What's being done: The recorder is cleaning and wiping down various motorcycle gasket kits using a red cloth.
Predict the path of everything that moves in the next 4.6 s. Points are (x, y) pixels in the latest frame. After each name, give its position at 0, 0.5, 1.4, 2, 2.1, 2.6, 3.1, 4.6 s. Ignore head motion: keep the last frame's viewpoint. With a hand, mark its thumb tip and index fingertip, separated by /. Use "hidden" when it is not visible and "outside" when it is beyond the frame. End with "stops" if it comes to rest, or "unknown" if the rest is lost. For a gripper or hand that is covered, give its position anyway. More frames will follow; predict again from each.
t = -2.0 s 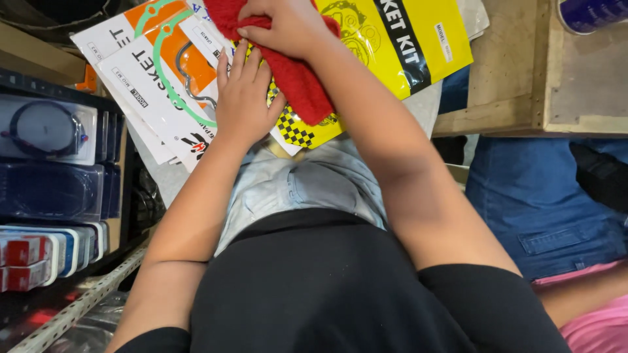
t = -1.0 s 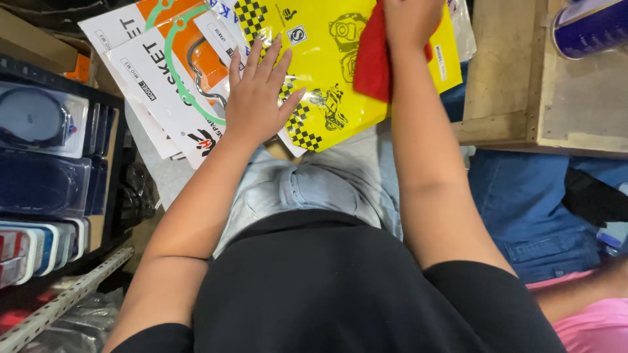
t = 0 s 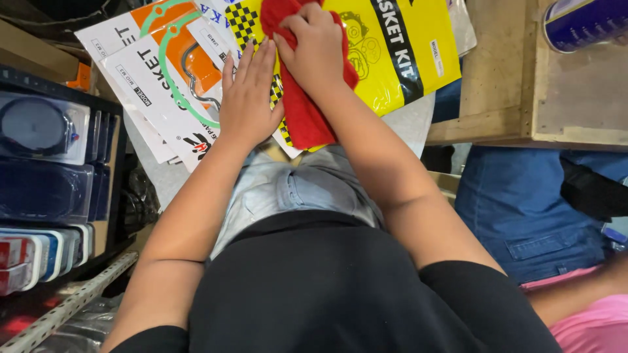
red cloth: (304, 78) (299, 71) (354, 65) (380, 63) (365, 72) (322, 71) (357, 39) (394, 37)
yellow KRX gasket kit packet: (351, 57) (356, 58) (339, 56) (337, 61) (335, 61) (356, 65) (354, 65) (350, 55)
left hand: (282, 94)/(270, 44) (275, 98)/(275, 42) (300, 99)/(280, 51) (302, 101)/(280, 54) (302, 102)/(280, 54) (296, 101)/(281, 55) (303, 102)/(281, 54) (305, 99)/(280, 51)
right hand: (278, 38)/(283, 28) (269, 35)/(266, 19) (349, 17)/(354, 12) (385, 26)/(393, 12) (354, 45)/(364, 23) (292, 42)/(299, 7) outside outside

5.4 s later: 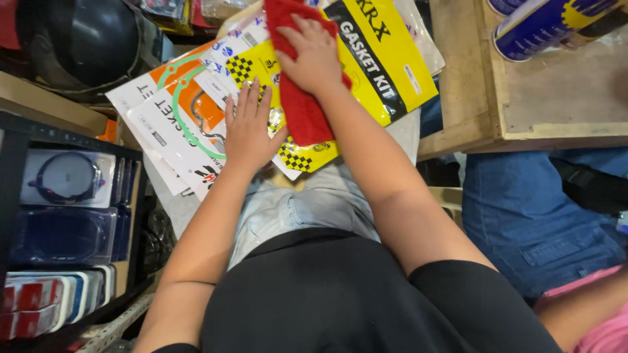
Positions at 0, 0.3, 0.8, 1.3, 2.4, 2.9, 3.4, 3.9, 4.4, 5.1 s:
red cloth: (304, 74) (339, 58) (354, 68) (372, 90) (278, 107) (279, 82) (276, 96) (284, 91) (310, 70) (291, 78)
yellow KRX gasket kit packet: (332, 80) (331, 81) (328, 83) (326, 82) (338, 88) (345, 85) (347, 84) (352, 82) (334, 84) (332, 79)
left hand: (286, 126)/(267, 87) (291, 125)/(268, 89) (293, 124)/(269, 89) (292, 126)/(270, 88) (285, 124)/(261, 85) (293, 130)/(271, 86) (295, 133)/(276, 90) (295, 131)/(273, 90) (283, 134)/(272, 102) (277, 132)/(268, 109)
right hand: (279, 54)/(282, 28) (322, 28)/(330, 5) (336, 44)/(347, 20) (369, 59)/(390, 43) (256, 111)/(251, 77) (259, 71)/(256, 50) (285, 60)/(265, 53) (299, 57)/(288, 52) (331, 45)/(328, 35) (285, 69)/(289, 63)

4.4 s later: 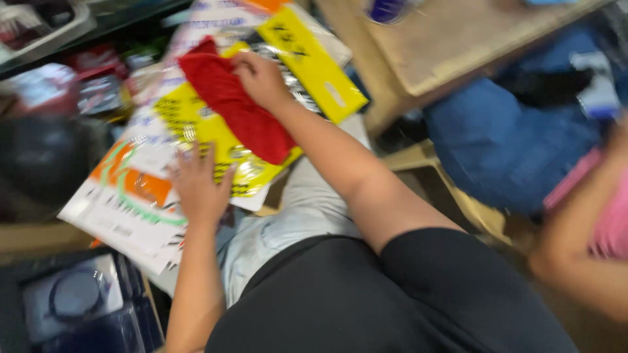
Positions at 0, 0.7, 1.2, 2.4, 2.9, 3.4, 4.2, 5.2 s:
red cloth: (234, 100) (217, 116) (243, 84) (240, 76) (263, 73) (241, 89) (210, 107) (237, 75)
yellow KRX gasket kit packet: (260, 103) (259, 99) (253, 102) (254, 96) (245, 105) (251, 100) (256, 100) (259, 97)
left hand: (234, 168)/(212, 144) (230, 167)/(213, 151) (231, 160)/(211, 136) (229, 157)/(202, 135) (230, 160)/(202, 136) (232, 158)/(208, 139) stops
right hand: (241, 70)/(234, 63) (208, 111)/(209, 103) (247, 60)/(244, 53) (229, 43)/(236, 43) (257, 45)/(263, 47) (225, 67)/(233, 68) (187, 102)/(188, 83) (230, 61)/(234, 49)

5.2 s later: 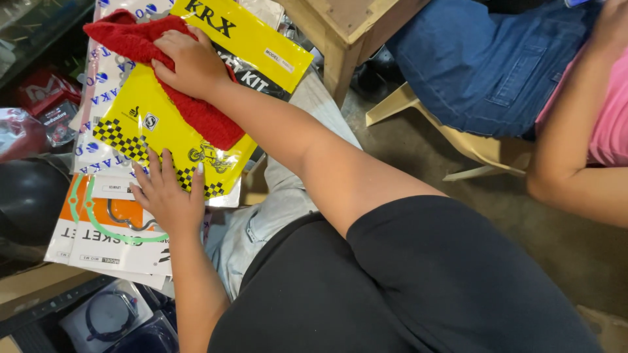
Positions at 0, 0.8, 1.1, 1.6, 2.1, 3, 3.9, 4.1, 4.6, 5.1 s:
red cloth: (172, 74) (234, 61) (186, 120) (152, 123) (187, 82) (161, 136) (214, 66) (205, 107) (191, 129) (221, 84)
yellow KRX gasket kit packet: (201, 93) (186, 102) (189, 104) (184, 94) (178, 100) (187, 97) (181, 111) (178, 106) (181, 102) (174, 106)
left hand: (198, 169)/(166, 153) (189, 170)/(151, 153) (185, 170)/(150, 152) (169, 175)/(139, 154) stops
right hand: (157, 60)/(157, 44) (209, 17)/(213, 5) (172, 122)/(156, 99) (117, 111)/(108, 86) (145, 59)/(140, 29) (134, 140)/(115, 108) (186, 49)/(192, 13) (176, 105)/(174, 65) (169, 131)/(157, 97) (198, 81)/(200, 45)

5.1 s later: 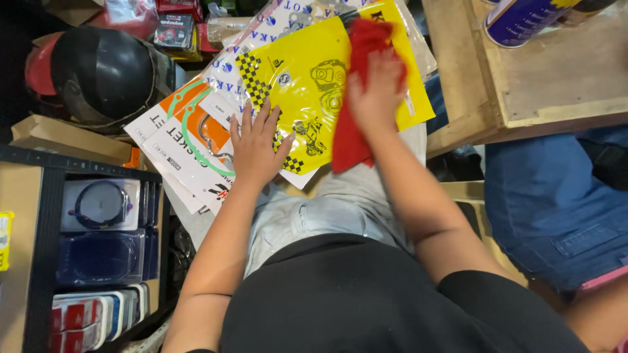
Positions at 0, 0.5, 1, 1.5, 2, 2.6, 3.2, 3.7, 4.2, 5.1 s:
red cloth: (365, 93) (309, 104) (376, 72) (326, 99) (355, 97) (364, 100) (568, 45) (305, 76) (323, 93) (335, 83)
yellow KRX gasket kit packet: (332, 88) (338, 90) (329, 92) (332, 87) (341, 102) (344, 105) (325, 69) (303, 63) (316, 72) (311, 73)
left hand: (292, 136)/(274, 108) (288, 136)/(273, 108) (291, 134)/(273, 108) (292, 137)/(273, 110) (314, 195)/(295, 139) (330, 192)/(335, 144) (248, 122)/(258, 131) (279, 126)/(255, 99) (295, 140)/(271, 106) (292, 141)/(267, 102)
right hand: (351, 80)/(371, 56) (286, 92)/(296, 61) (369, 45)/(392, 25) (306, 89)/(319, 58) (350, 72)/(350, 49) (362, 76)/(363, 55) (582, 67)/outside (292, 92)/(294, 65) (300, 112)/(303, 82) (310, 92)/(316, 64)

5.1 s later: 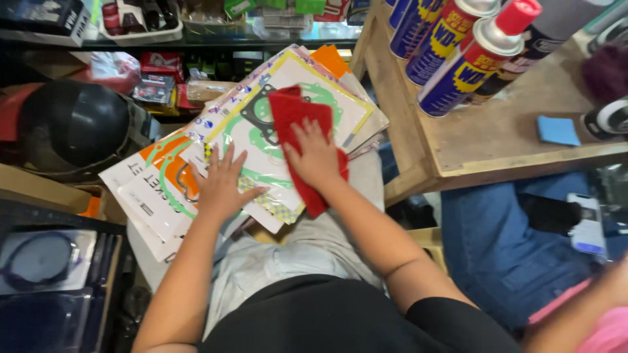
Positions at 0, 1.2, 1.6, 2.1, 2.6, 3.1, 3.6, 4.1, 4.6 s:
red cloth: (306, 142) (310, 144) (287, 135) (312, 145) (260, 125) (317, 88) (327, 136) (302, 165) (390, 110)
yellow KRX gasket kit packet: (286, 132) (284, 133) (288, 135) (284, 136) (287, 132) (290, 137) (285, 135) (279, 146) (286, 151)
left hand: (266, 190)/(245, 154) (265, 189)/(238, 153) (269, 195)/(230, 145) (271, 193)/(231, 148) (268, 191)/(228, 146) (271, 191)/(233, 146) (271, 192)/(238, 151) (284, 241)/(283, 199) (291, 224)/(297, 213)
right hand: (285, 148)/(291, 126) (287, 147)/(298, 125) (264, 136)/(276, 113) (288, 138)/(306, 120) (237, 127)/(237, 109) (294, 84)/(306, 67) (308, 143)/(314, 120) (296, 147)/(300, 135) (424, 109)/(426, 101)

